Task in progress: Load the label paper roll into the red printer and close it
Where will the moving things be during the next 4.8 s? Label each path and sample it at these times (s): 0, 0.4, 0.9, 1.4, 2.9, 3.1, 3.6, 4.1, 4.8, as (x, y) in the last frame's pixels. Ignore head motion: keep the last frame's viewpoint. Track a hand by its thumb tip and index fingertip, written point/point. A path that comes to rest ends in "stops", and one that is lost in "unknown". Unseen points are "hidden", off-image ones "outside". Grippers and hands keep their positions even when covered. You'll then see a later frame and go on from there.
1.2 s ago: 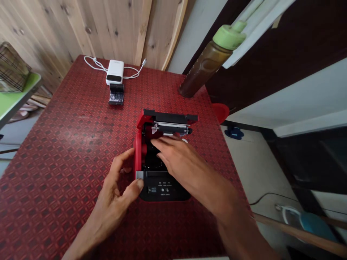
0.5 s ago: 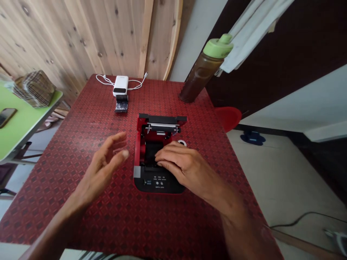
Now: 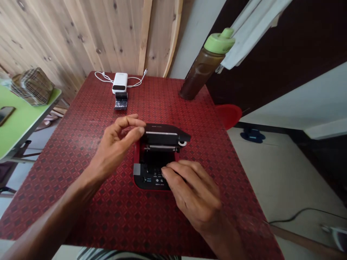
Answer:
red and black label printer: (158, 159) (157, 159) (157, 159) (157, 159) (155, 158) (155, 157) (157, 159) (154, 158) (149, 155)
black paper roll with white end: (156, 157) (156, 157) (156, 157) (156, 157) (156, 157) (149, 153) (149, 145) (161, 155) (184, 171)
left hand: (145, 127)/(143, 125) (146, 151)/(140, 133) (145, 155)/(142, 134) (136, 163)/(136, 147) (134, 163)/(134, 147) (133, 163)/(133, 147) (135, 162)/(135, 147) (133, 162)/(134, 147) (132, 161)/(132, 147)
right hand: (169, 172)/(161, 171) (168, 168)/(164, 172) (167, 168)/(163, 170) (182, 185)/(183, 170) (168, 154)/(159, 151) (150, 148)/(144, 151) (152, 144)/(146, 143) unknown

